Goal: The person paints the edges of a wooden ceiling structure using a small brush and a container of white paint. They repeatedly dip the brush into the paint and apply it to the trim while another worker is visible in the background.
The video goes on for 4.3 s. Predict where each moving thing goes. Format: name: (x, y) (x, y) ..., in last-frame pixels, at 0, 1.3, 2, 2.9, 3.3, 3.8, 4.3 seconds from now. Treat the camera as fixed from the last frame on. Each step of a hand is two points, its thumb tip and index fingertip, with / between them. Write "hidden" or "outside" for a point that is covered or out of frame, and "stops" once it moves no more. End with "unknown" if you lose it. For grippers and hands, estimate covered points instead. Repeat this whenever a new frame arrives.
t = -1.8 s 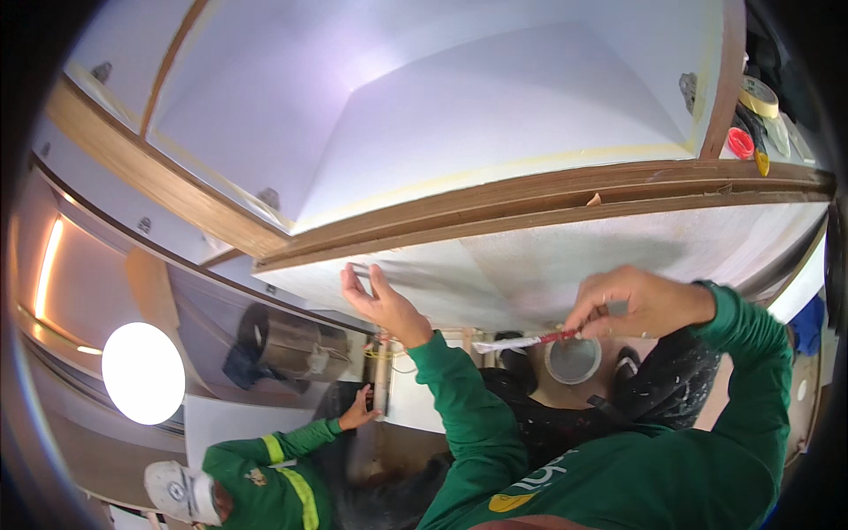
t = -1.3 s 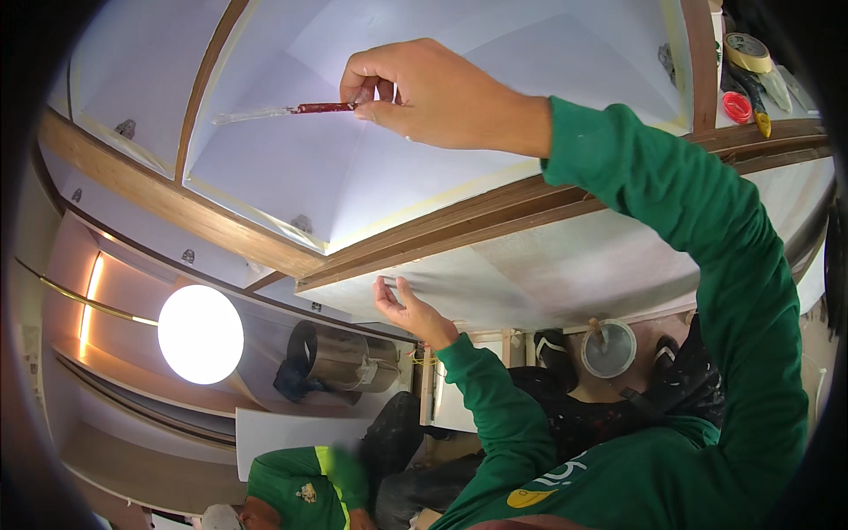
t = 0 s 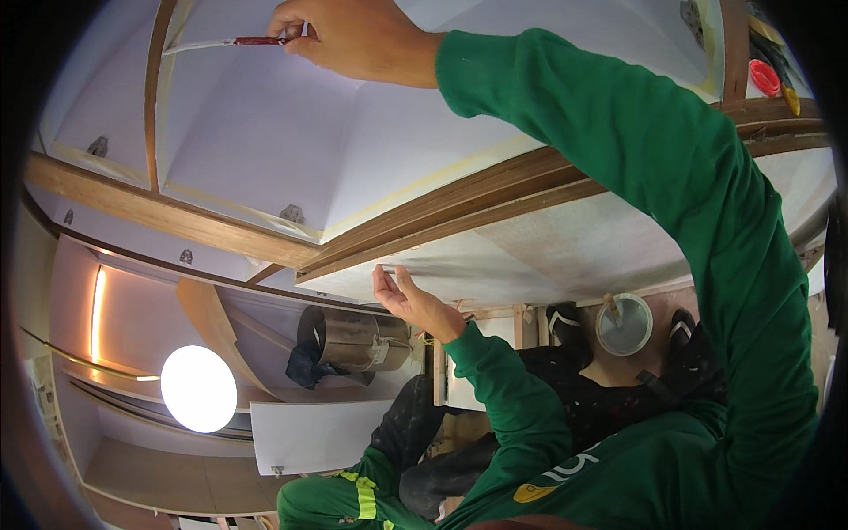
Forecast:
small red-handled paintbrush: (262, 41) (242, 83) (258, 35) (255, 45) (242, 73) (336, 81) (515, 136)
left hand: (396, 272)/(378, 266) (394, 275)/(379, 267) (396, 271)/(377, 267) (396, 271)/(378, 267) (394, 273)/(379, 266) (400, 270)/(381, 266) (409, 252)/(381, 259)
right hand: (293, 35)/(292, 37) (263, 81)/(246, 81) (287, 29)/(287, 31) (284, 42)/(283, 41) (264, 67)/(263, 68) (258, 122)/(248, 123) (481, 134)/(441, 108)

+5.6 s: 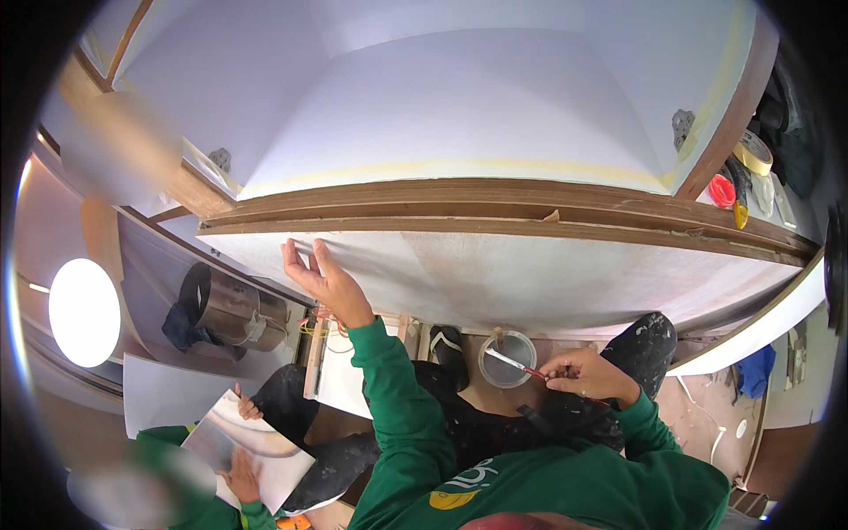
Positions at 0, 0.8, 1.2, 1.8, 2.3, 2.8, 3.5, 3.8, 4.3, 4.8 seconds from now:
small red-handled paintbrush: (539, 375) (559, 377) (562, 384) (594, 383) (562, 362) (542, 361) (550, 358) (546, 359) (545, 346) (549, 351)
left hand: (316, 243)/(292, 239) (342, 103)/(306, 85) (567, 157)/(558, 133) (622, 116)/(614, 130) (173, 415)/(165, 374) (413, 418)/(365, 400) (426, 424)/(380, 411) (426, 424)/(381, 411) (401, 395)/(362, 383) (293, 253)/(272, 259)
right hand: (550, 387)/(540, 376) (566, 389)/(558, 379) (573, 398)/(564, 388) (596, 394)/(593, 385) (568, 370)/(561, 362) (543, 366)/(536, 360) (537, 351)/(531, 356) (536, 359)/(525, 358) (534, 348)/(527, 350) (537, 357)/(531, 354)

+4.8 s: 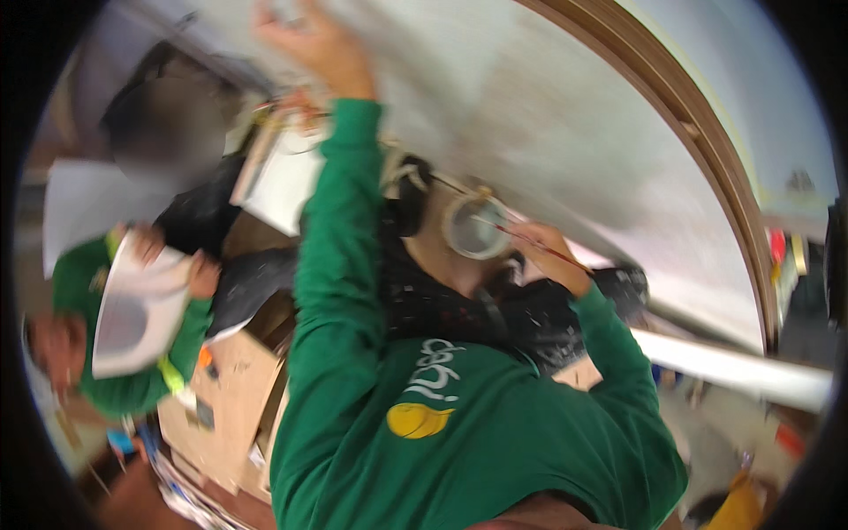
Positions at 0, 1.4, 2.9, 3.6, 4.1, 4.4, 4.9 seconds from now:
small red-handled paintbrush: (530, 242) (536, 233) (524, 241) (533, 241) (510, 238) (500, 241) (482, 242)
left hand: outside (339, 10)/(317, 9) (322, 17)/(292, 13) (342, 16)/(303, 16) (338, 20)/(304, 18) (346, 18)/(309, 11) (340, 19)/(307, 12)
right hand: (516, 241)/(509, 234) (527, 233)/(521, 232) (524, 246)/(516, 237) (526, 244)/(519, 238) (501, 239)/(496, 234) (496, 248)/(495, 248) (476, 243)/(474, 241)

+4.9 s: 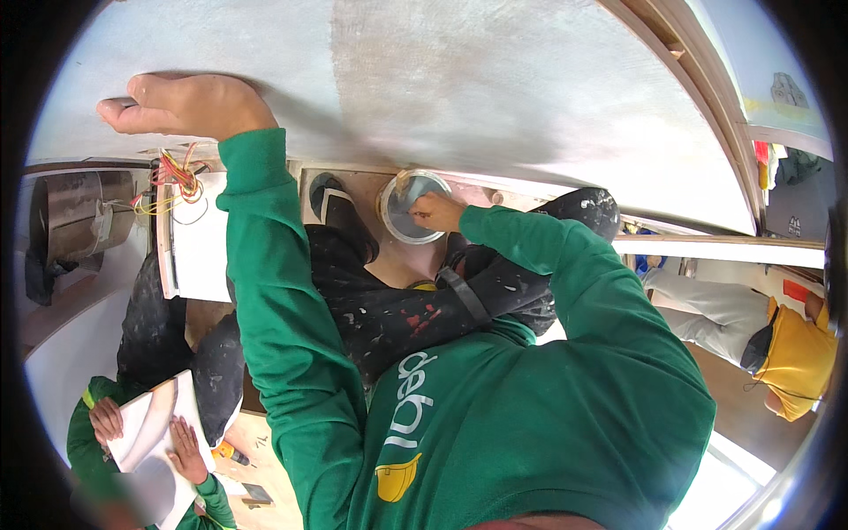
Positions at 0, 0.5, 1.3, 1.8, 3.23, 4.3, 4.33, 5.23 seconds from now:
small red-handled paintbrush: (419, 213) (456, 204) (498, 209) (509, 225) (424, 374) (640, 134) (711, 130) hidden
left hand: (134, 87)/(110, 96) (137, 86)/(111, 94) (147, 86)/(115, 101) (147, 89)/(122, 100) (522, 339)/(506, 139) (340, 304)/(286, 299) (335, 304)/(281, 298) (250, 220)/(212, 197)
right hand: (414, 217)/(410, 215) (459, 204)/(453, 206) (484, 213)/(488, 216) (537, 273)/(527, 247) (443, 346)/(433, 320) (611, 196)/(660, 7) (674, 195)/(726, 7) unknown

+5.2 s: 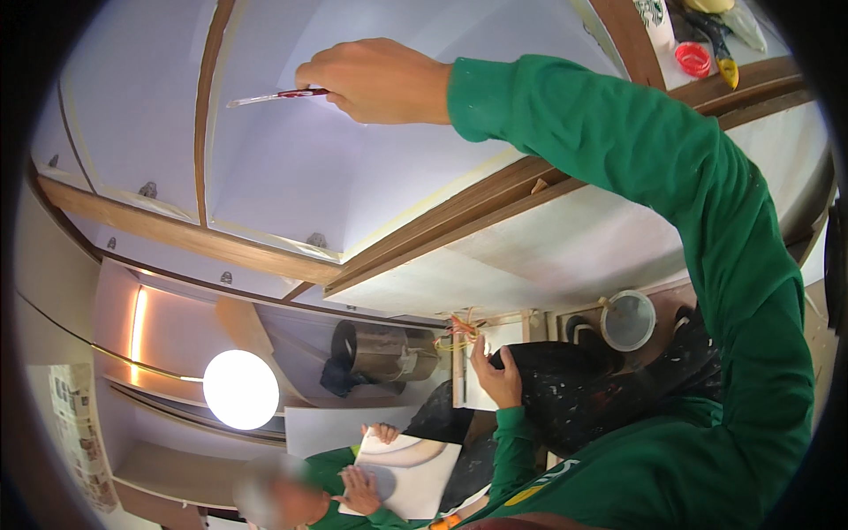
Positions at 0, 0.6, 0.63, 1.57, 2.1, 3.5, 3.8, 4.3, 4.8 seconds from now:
small red-handled paintbrush: (310, 93) (290, 86) (289, 86) (265, 122) (281, 87) (285, 113) (295, 73) (482, 59) (687, 313)
left hand: (504, 347)/(482, 336) (504, 347)/(488, 337) (504, 347)/(488, 337) (501, 352)/(491, 341) (501, 353)/(493, 342) (502, 353)/(495, 344) (504, 351)/(498, 343) (506, 352)/(501, 344) (386, 250)/(362, 238)
right hand: (335, 95)/(317, 90) (323, 87)/(294, 84) (322, 89)/(294, 86) (294, 118)/(270, 122) (308, 89)/(286, 87) (311, 108)/(285, 108) (326, 76)/(293, 71) (449, 42)/(420, 21) (696, 321)/(683, 312)

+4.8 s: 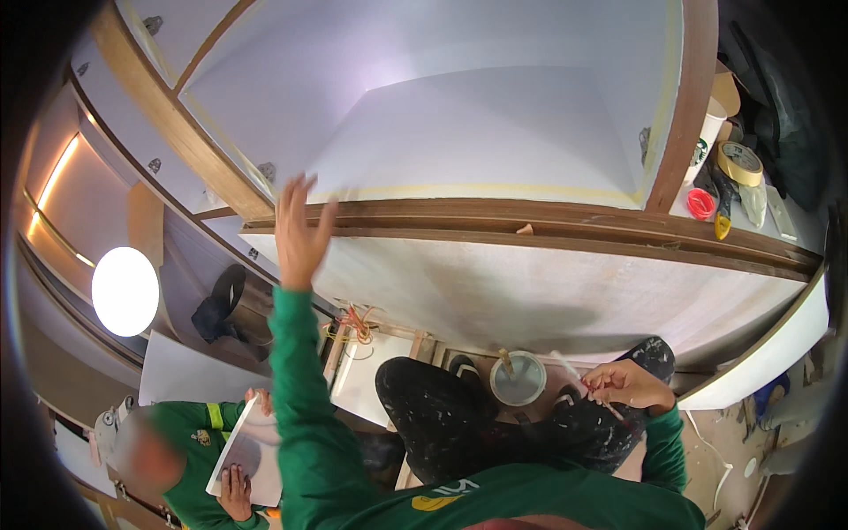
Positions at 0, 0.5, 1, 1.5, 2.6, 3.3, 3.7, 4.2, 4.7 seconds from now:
small red-handled paintbrush: (587, 387) (621, 410) (630, 404) (633, 403) (595, 401) (531, 360) (536, 355) stops
left hand: (331, 209)/(314, 185) (376, 124)/(349, 125) (399, 115)/(375, 109) (415, 117)/(395, 110) (408, 393)/(381, 354) (442, 415)/(408, 390) (426, 415)/(393, 397) (335, 490)/(329, 489) (339, 445)/(325, 440)
right hand: (594, 397)/(584, 386) (621, 411)/(616, 397) (631, 406)/(624, 391) (636, 400)/(628, 386) (594, 408)/(585, 401) (534, 362)/(527, 359) (539, 364)/(537, 359) (541, 364)/(539, 358) (545, 364)/(543, 356)

